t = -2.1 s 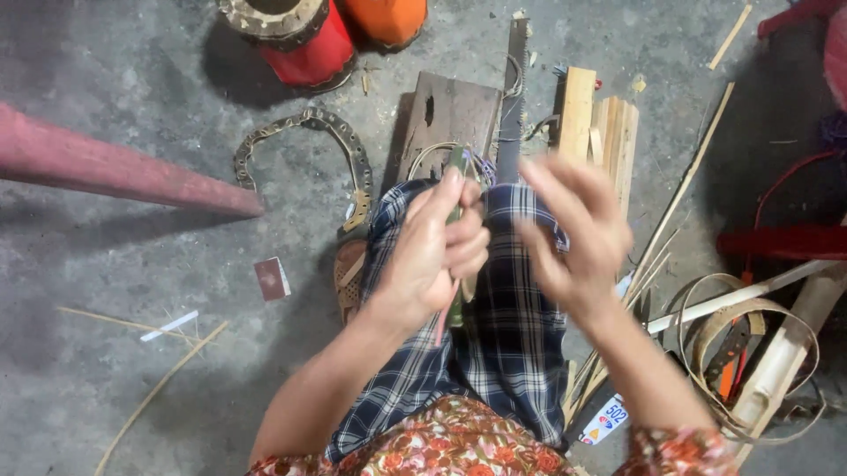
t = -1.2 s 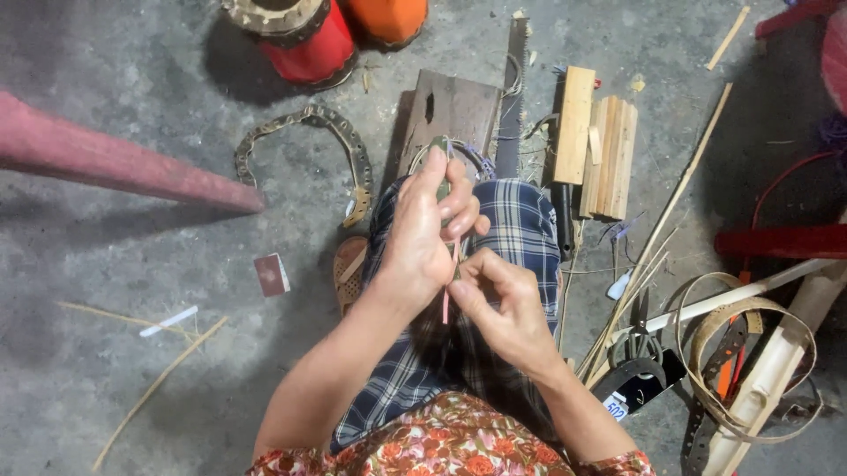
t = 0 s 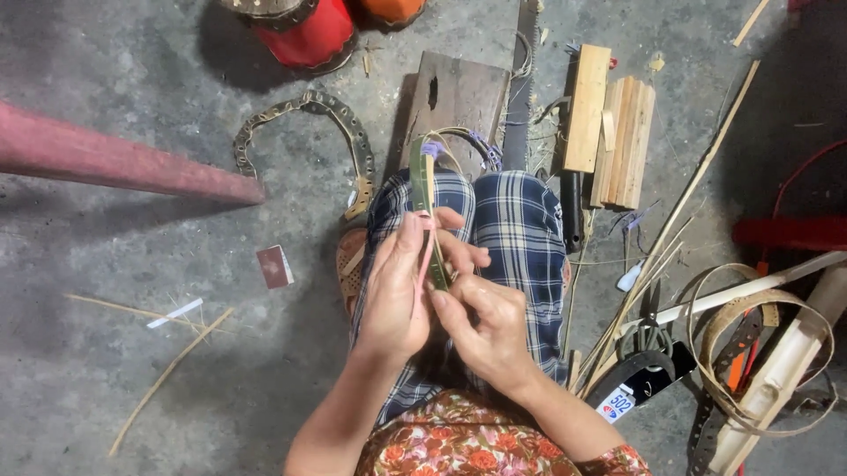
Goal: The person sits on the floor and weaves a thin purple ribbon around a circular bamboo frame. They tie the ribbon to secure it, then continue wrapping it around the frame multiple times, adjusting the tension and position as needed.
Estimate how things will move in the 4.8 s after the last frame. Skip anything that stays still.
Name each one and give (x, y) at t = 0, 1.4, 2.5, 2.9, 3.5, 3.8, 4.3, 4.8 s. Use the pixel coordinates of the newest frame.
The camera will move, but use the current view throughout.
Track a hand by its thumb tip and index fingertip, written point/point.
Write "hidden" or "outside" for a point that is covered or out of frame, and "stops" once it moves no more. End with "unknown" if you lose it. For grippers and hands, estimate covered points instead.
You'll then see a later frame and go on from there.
bamboo hoop with pink and purple ties: (434, 214) (442, 211) (451, 194) (494, 236) (270, 326) (400, 264) (478, 213) (475, 176)
left hand: (408, 214)/(459, 220) (416, 222)/(445, 262) (338, 199)/(336, 248) (405, 227)/(406, 274) (130, 404)/(186, 449) (287, 293)/(316, 344) (398, 202)/(402, 235) (429, 160)/(448, 195)
right hand: (436, 290)/(451, 322) (430, 328)/(442, 340) (490, 311)/(593, 208) (462, 329)/(470, 314) (640, 233)/(616, 220) (660, 237)/(643, 225) (591, 218)/(585, 195) (445, 266)/(463, 226)

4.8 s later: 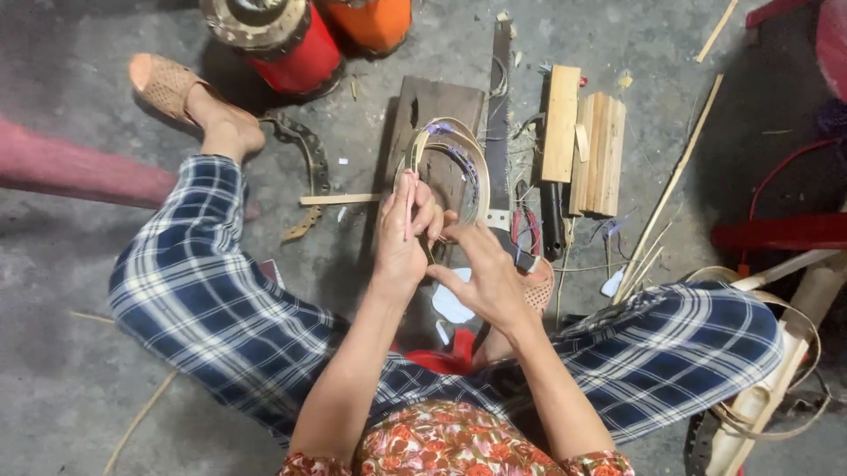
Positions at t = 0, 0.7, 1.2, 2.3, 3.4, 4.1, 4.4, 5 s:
bamboo hoop with pink and purple ties: (446, 185) (454, 202) (453, 197) (439, 186) (450, 214) (464, 221) (415, 214) (447, 242)
left hand: (402, 171)/(421, 203) (427, 187)/(449, 204) (439, 228)/(447, 215) (409, 225)/(402, 223) (450, 244)/(463, 224) (454, 252)/(467, 243) (409, 251)/(418, 245) (446, 311)/(451, 300)
right hand: (423, 270)/(438, 232) (439, 240)/(442, 238) (429, 241)/(424, 237) (420, 236)/(418, 231) (435, 257)/(433, 247) (445, 266)/(446, 262) (453, 275)/(482, 229) (446, 272)/(441, 290)

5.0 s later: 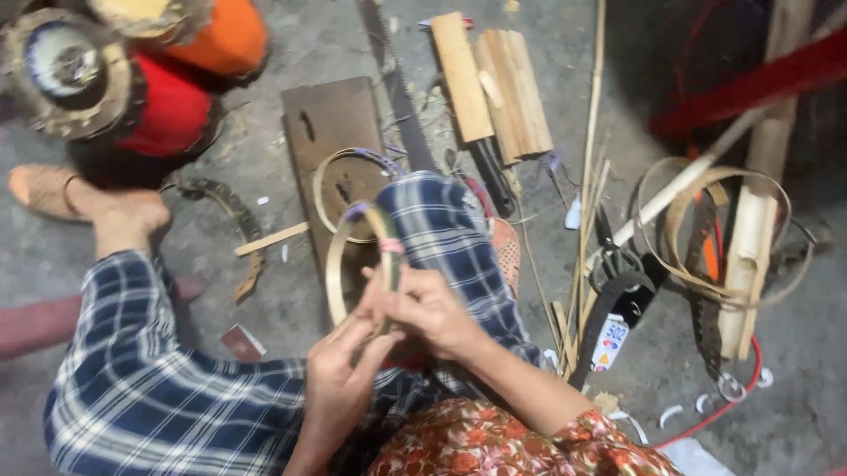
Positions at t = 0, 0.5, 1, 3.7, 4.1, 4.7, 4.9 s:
bamboo hoop with pink and purple ties: (367, 268) (388, 260) (393, 252) hidden (307, 247) (480, 169) (471, 178)
thin purple ribbon: hidden hidden hidden (616, 82) (591, 158) (558, 165) (556, 164)
left hand: (395, 337)/(397, 321) (420, 345)/(419, 306) (425, 340)/(436, 336) unknown
right hand: (372, 304)/(375, 324) (424, 298)/(414, 313) (447, 322)/(443, 335) (593, 101)/(595, 94) (569, 186)/(568, 180) (475, 206)/(476, 213) (481, 204)/(478, 200)

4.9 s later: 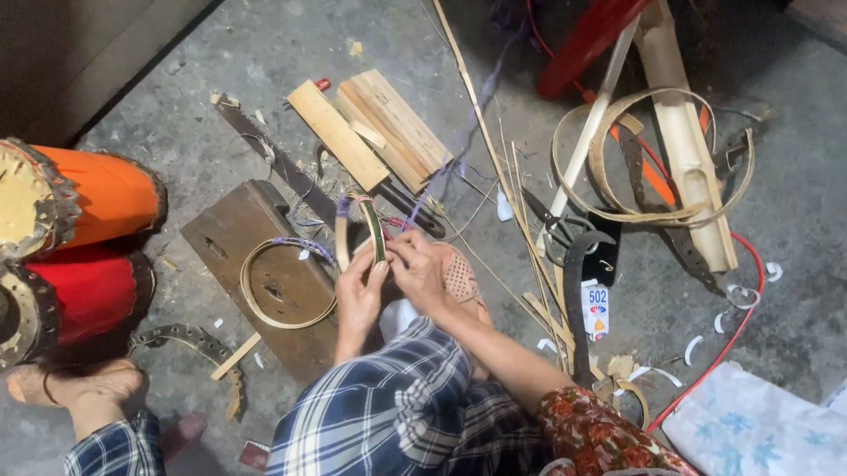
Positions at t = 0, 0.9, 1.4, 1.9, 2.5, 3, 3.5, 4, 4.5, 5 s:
bamboo hoop with pink and purple ties: (361, 235) (266, 260) (289, 230) (343, 225) (193, 251) (160, 274) outside (127, 380) (235, 338) (255, 342)
thin purple ribbon: (439, 182) (463, 171) (432, 105) (423, 180) (316, 237) (269, 303) (165, 279) (260, 235) (259, 272) (291, 281)
left hand: (384, 261)/(391, 255) (301, 284)/(308, 273) (330, 259)/(334, 249) (373, 257)/(380, 251) (240, 282)/(247, 275) (199, 345)/(222, 335) outside (126, 475)/(148, 469) (197, 446)/(219, 442) (237, 437)/(263, 437)
right hand: (387, 251)/(382, 249) (488, 196)/(483, 191) (413, 140)/(412, 141) (457, 241)/(458, 214) (568, 238)/(578, 218) (206, 315)/(196, 281) (116, 226)/(115, 246) (272, 201)/(270, 214) (262, 296)/(246, 228) (264, 264)/(259, 258)

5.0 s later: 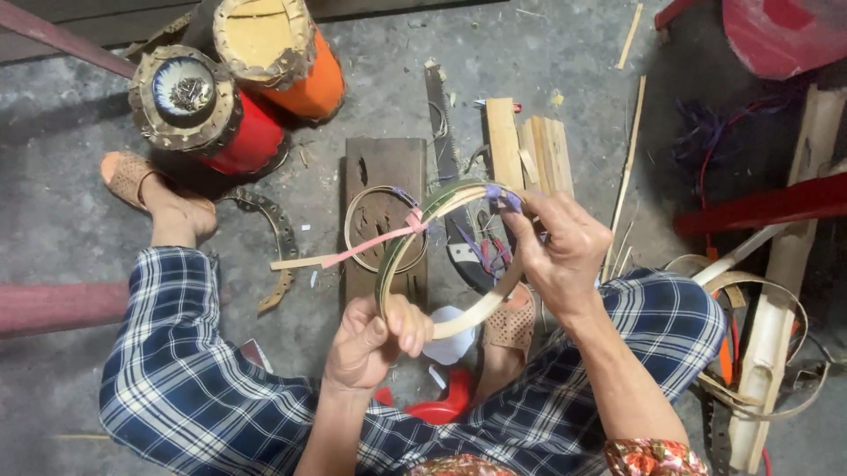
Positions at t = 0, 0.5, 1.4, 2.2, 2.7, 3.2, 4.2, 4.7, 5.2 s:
bamboo hoop with pink and purple ties: (453, 258) (417, 245) (407, 223) (455, 293) (456, 286) (422, 248) (385, 248) (389, 263) (396, 262)
thin purple ribbon: (516, 231) (478, 196) (504, 213) (508, 314) (505, 285) (452, 268) (438, 289) (440, 293) (437, 302)
left hand: (384, 320)/(395, 335) (356, 292)/(368, 298) (337, 277)/(343, 281) (362, 344)/(374, 357) (386, 346)/(400, 359) (450, 305)/(457, 310) (443, 290)/(439, 288) (436, 291)/(438, 289) (431, 293)/(440, 287)
right hand: (504, 206)/(507, 200) (492, 196)/(487, 178) (544, 181)/(510, 155) (547, 239)/(530, 272) (524, 229)/(514, 242) (459, 280)/(469, 284) (438, 267)/(444, 284) (438, 268)/(449, 302) (430, 280)/(444, 315)

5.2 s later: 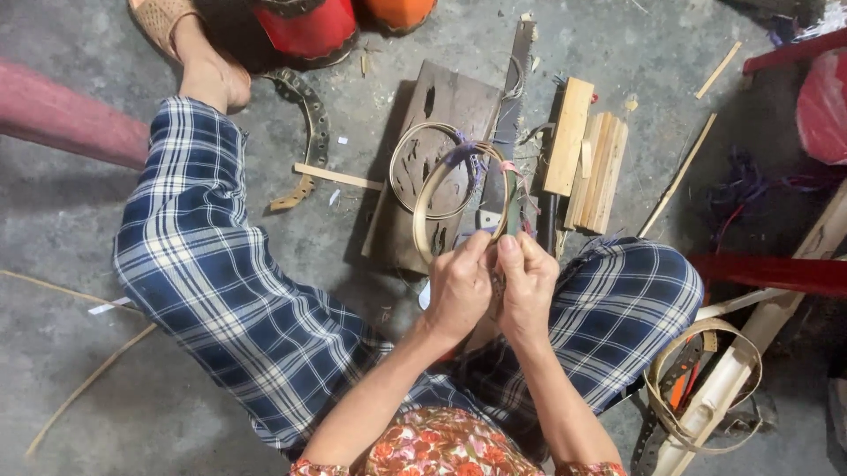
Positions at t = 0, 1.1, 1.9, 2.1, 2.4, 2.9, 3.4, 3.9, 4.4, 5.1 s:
bamboo hoop with pink and purple ties: (463, 205) (434, 204) (416, 195) (472, 209) (478, 210) (491, 207) (438, 210) (470, 204) (491, 218) (494, 221)
thin purple ribbon: (492, 258) (470, 275) (508, 227) (493, 279) (495, 262) (503, 250) (510, 222) (501, 235) (528, 218) (514, 235)
left hand: (484, 247)/(497, 245) (466, 234)/(476, 225) (469, 237)/(475, 219) (488, 251)/(488, 273) (490, 261)/(491, 267) (494, 259)/(491, 276) (438, 235)/(456, 239) (476, 242)/(489, 249) (502, 249)/(514, 262) (496, 243)/(511, 254)
right hand: (500, 234)/(497, 272) (471, 221)/(466, 250) (496, 211)/(500, 231) (474, 221)/(469, 233) (494, 219)/(480, 235) (510, 219)/(497, 231) (521, 234)/(522, 230) (492, 255)/(498, 254) (521, 231)/(523, 233) (518, 239)/(522, 228)

